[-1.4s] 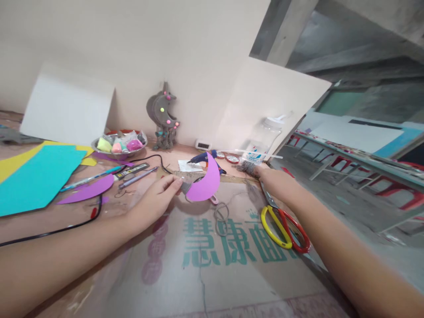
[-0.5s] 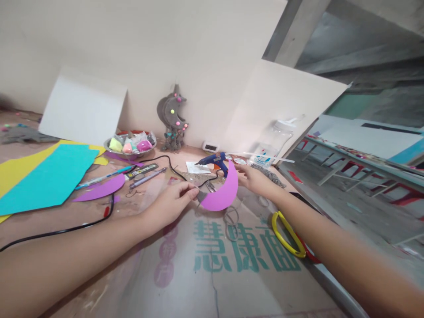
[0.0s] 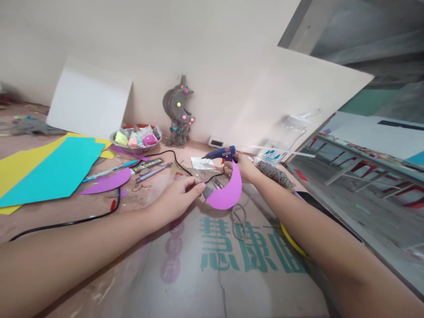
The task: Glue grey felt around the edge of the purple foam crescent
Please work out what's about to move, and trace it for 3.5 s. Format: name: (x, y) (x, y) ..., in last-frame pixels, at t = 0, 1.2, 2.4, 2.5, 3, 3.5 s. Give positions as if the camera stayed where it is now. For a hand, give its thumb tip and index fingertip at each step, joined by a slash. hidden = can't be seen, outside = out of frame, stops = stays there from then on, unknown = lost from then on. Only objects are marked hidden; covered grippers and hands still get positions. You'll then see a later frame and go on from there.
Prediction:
purple foam crescent: (229, 194) (221, 184) stops
blue hot glue gun: (223, 154) (247, 204) (246, 202) (246, 202) (247, 202) (248, 200)
right hand: (224, 163)/(226, 163) (235, 209)/(236, 213) (233, 210)/(237, 211) (233, 209)/(237, 211) (234, 209)/(237, 210) (235, 206)/(235, 206)

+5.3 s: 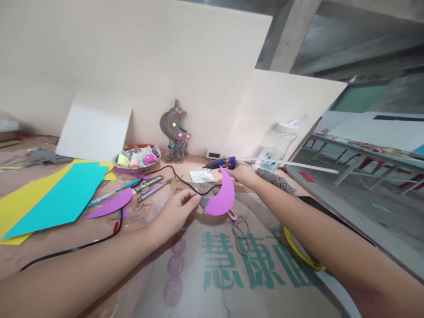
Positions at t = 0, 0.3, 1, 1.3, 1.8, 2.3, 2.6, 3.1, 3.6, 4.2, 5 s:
purple foam crescent: (224, 200) (221, 197) (217, 192) (223, 203) (222, 213) (229, 226) (230, 231) (229, 235) (219, 230) (229, 244) (227, 245)
blue hot glue gun: (223, 163) (222, 165) (218, 171) stops
strand of grey twine: (241, 234) (241, 234) (213, 221) (211, 226) (220, 216) (224, 214) (227, 211) (226, 220) (221, 218) (245, 203) (247, 209)
left hand: (204, 194)/(196, 206) (202, 193)/(195, 206) (200, 191)/(195, 203) (204, 199)/(200, 209) (208, 208)/(213, 207) (218, 230)/(215, 216) (219, 235)/(215, 219) (217, 233)/(216, 222) (206, 206)/(209, 205) (207, 210)/(210, 210) (209, 211)/(213, 212)

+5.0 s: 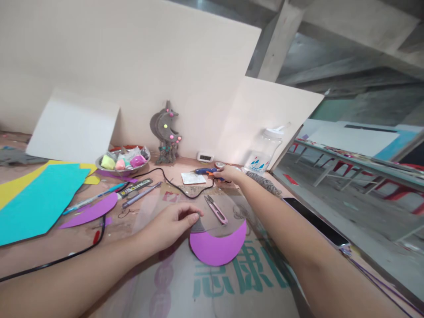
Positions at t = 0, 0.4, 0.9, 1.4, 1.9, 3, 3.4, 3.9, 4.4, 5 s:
purple foam crescent: (217, 250) (218, 250) (218, 251) (218, 252) (217, 252) (221, 257) (221, 257) (220, 255) (221, 252) (226, 258)
blue hot glue gun: (208, 170) (211, 161) (209, 165) (206, 170) stops
strand of grey twine: (237, 210) (237, 210) (237, 210) (237, 210) (237, 210) (236, 207) (226, 215) (222, 224) (238, 213) (239, 213)
right hand: (215, 174)/(216, 173) (213, 168)/(214, 164) (213, 170)/(213, 167) (214, 180)/(213, 173) (215, 179)/(214, 173) (240, 201)/(241, 206) (229, 205)/(221, 202) (228, 208)/(213, 208) (211, 229)/(201, 215) (203, 234)/(204, 233)

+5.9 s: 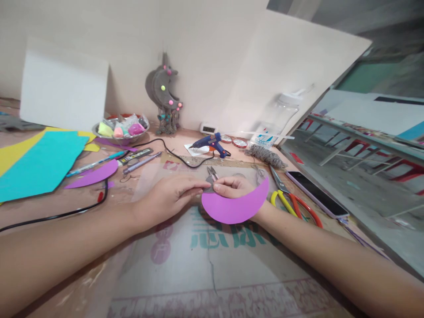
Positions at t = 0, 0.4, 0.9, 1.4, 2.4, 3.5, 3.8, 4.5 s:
purple foam crescent: (233, 210) (233, 210) (232, 211) (229, 219) (228, 222) (227, 213) stops
strand of grey twine: (258, 175) (260, 175) (260, 176) (250, 181) (251, 181) (260, 178) stops
left hand: (200, 191)/(209, 187) (200, 192)/(209, 189) (195, 187)/(208, 182) (203, 189)/(199, 197) (203, 188)/(197, 198) (204, 192)/(200, 199) (199, 182)/(194, 195) (196, 176)/(197, 184)
right hand: (213, 186)/(212, 189) (213, 187)/(213, 191) (212, 187)/(212, 190) (209, 190)/(211, 197) (207, 196)/(210, 198) (212, 185)/(214, 189) stops

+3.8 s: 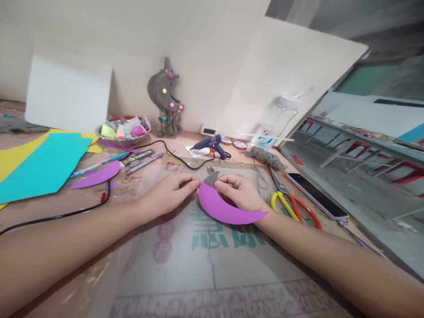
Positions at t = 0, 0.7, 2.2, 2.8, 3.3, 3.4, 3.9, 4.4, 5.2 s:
purple foam crescent: (226, 213) (226, 215) (222, 224) (223, 225) (223, 227) (223, 226) (223, 228) (223, 222) (225, 221)
strand of grey twine: (261, 179) (261, 179) (251, 182) stops
left hand: (200, 183)/(195, 196) (197, 177)/(198, 185) (196, 179)/(194, 189) (202, 187)/(197, 197) (203, 194)/(197, 202) (203, 192)/(198, 201) (201, 195)/(198, 202) (200, 192)/(197, 199) (203, 188)/(192, 200)
right hand: (214, 184)/(215, 188) (213, 187)/(215, 191) (208, 194)/(210, 199) (207, 197)/(208, 202) (206, 198)/(206, 203) (207, 198)/(206, 203) (206, 200)/(205, 204) (210, 193)/(211, 201) (207, 199)/(208, 198)

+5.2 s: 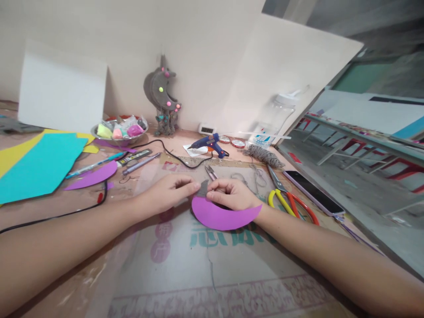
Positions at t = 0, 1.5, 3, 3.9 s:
pink thread snips: (211, 174) (250, 144) (224, 186) (228, 183)
strand of grey twine: (250, 180) (240, 179) (244, 177) (245, 176)
left hand: (200, 186)/(190, 198) (202, 195)/(194, 203) (207, 201)/(203, 200) (207, 203)/(201, 205)
right hand: (205, 197)/(206, 196) (248, 145)/(245, 145) (212, 188)/(212, 194) (212, 185)/(216, 191)

